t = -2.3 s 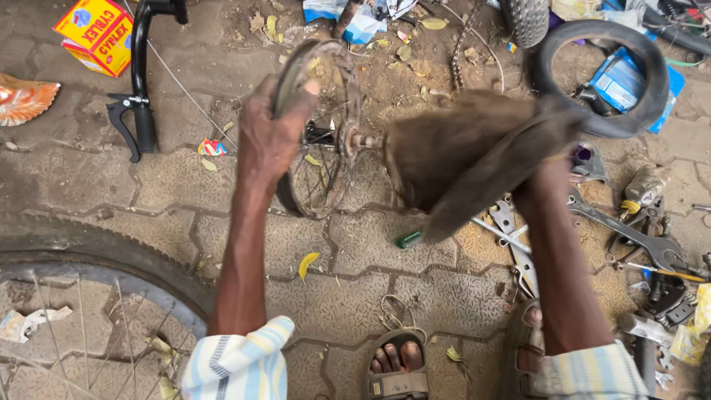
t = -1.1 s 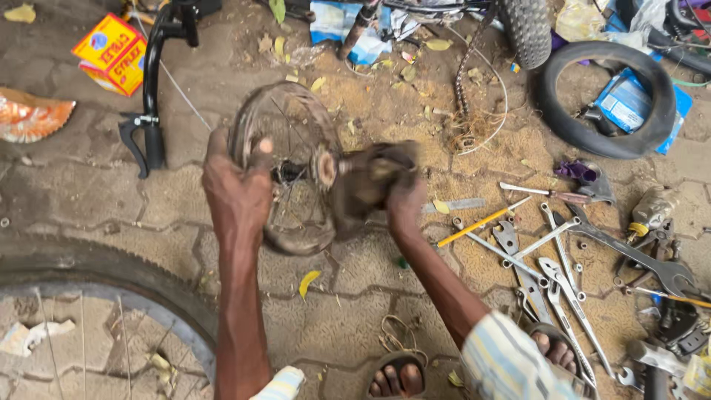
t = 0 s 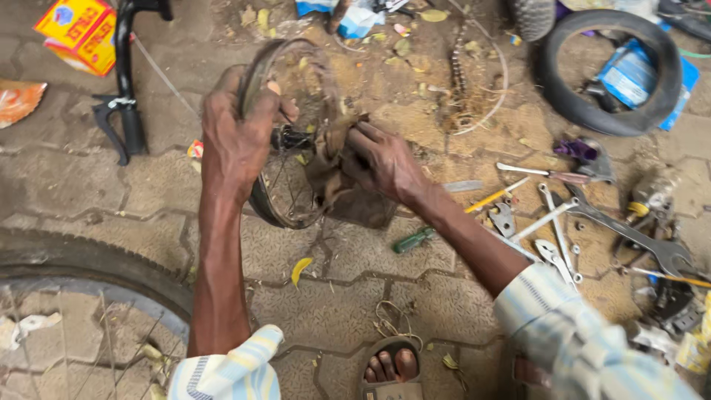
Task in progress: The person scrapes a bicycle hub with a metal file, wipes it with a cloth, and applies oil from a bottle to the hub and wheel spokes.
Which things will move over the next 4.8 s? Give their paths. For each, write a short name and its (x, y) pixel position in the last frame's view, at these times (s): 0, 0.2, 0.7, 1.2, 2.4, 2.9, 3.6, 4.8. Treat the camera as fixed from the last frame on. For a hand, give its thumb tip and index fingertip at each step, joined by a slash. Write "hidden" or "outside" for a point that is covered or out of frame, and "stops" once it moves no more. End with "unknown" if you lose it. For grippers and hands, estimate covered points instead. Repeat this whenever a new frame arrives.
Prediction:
small rusty spoked bicycle wheel: (291, 136) (292, 139) (309, 147) (293, 137) (309, 153) (309, 150) (302, 141) (328, 133)
dirty brown cloth: (347, 178) (349, 182) (348, 194) (347, 189) (364, 175) (359, 176) (429, 177) (349, 174)
left hand: (269, 89)/(273, 94) (272, 97)/(277, 98) (302, 107)/(306, 101) (275, 97)/(279, 91) (280, 142)/(278, 138) (280, 141)/(288, 145) (275, 140)/(279, 136) (340, 74)/(304, 94)
right hand: (353, 152)/(352, 145) (347, 153)/(342, 141) (354, 149)/(351, 155) (364, 191)/(359, 181) (359, 154)/(365, 135) (359, 154)/(366, 147) (476, 168)/(467, 158) (346, 171)/(359, 136)

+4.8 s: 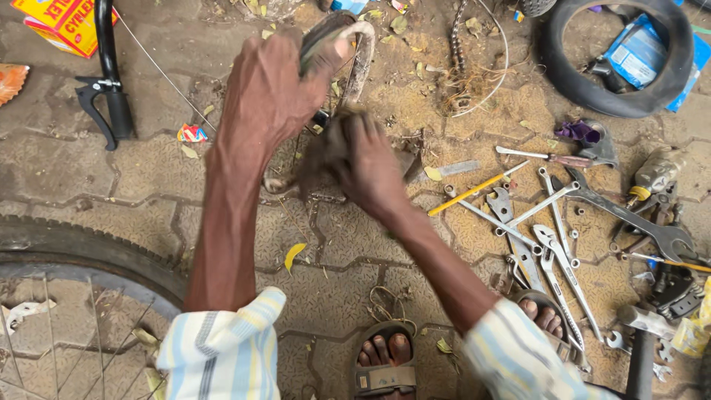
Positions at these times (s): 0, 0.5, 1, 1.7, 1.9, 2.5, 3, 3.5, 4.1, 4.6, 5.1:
small rusty spoked bicycle wheel: (320, 116) (314, 111) (306, 131) (276, 141) (310, 124) (355, 139) (357, 136) (325, 142) (295, 154) (309, 153) (317, 136)
dirty brown cloth: (342, 158) (353, 154) (497, 198) stops
left hand: (331, 51)/(295, 75) (311, 50)/(299, 79) (248, 96)/(269, 105) (245, 138)/(255, 130) (265, 121)/(286, 143) (302, 141)/(301, 133) (305, 140)/(297, 130) (264, 132)/(269, 119) (258, 135)/(231, 104) (257, 121)/(249, 104) (300, 98)/(290, 77)
right hand: (340, 155)/(353, 119) (365, 108)/(352, 89) (431, 151)/(437, 150) (341, 168)/(351, 146) (375, 106)/(372, 107) (399, 129)/(394, 148) (397, 123)/(393, 145) (371, 131)/(370, 130) (331, 142)/(314, 123) (585, 112)/(648, 96) (671, 141)/(663, 165)

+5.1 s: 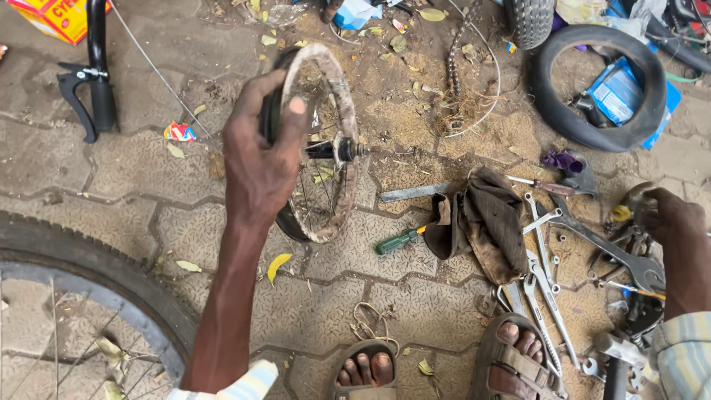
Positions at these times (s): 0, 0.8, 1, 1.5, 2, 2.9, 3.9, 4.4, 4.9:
small rusty spoked bicycle wheel: (312, 146) (320, 137) (321, 136) (320, 137) (320, 136) (320, 134) (290, 124) (283, 150) (284, 149)
plastic oil bottle with yellow cap: (641, 202) (428, 102) (411, 108) (410, 113) (424, 128) (416, 120) hidden (355, 126) (350, 115)
left hand: (298, 105)/(289, 84) (288, 51)/(298, 62) (291, 55)/(299, 58) (291, 57)/(296, 58) (289, 58)/(294, 49) (291, 54)/(292, 48) (269, 64)/(268, 88) (229, 102)/(236, 129) (230, 106)/(232, 128)
right hand: (643, 177)/(635, 198) (426, 93)/(464, 46) (414, 98)/(457, 49) (414, 101)/(455, 52) (438, 97)/(477, 55) (422, 96)/(461, 55) (507, 98)/(497, 86) (380, 109)/(407, 65) (365, 105)/(398, 54)

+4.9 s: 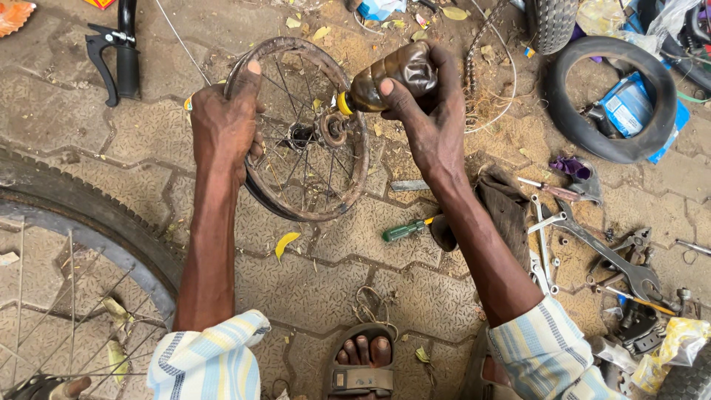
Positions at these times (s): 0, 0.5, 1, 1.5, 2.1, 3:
plastic oil bottle with yellow cap: (392, 80) (394, 79) (394, 78) (387, 78) (400, 78) (411, 99)
left hand: (251, 84)/(251, 106) (251, 88)/(243, 100) (254, 85)/(246, 100) (252, 84)/(247, 102) (255, 83)/(247, 94) (233, 59)/(260, 102)
right hand: (387, 90)/(422, 45) (387, 90)/(424, 42) (386, 87)/(425, 40) (380, 90)/(420, 36) (394, 85)/(428, 42) (399, 114)/(449, 63)

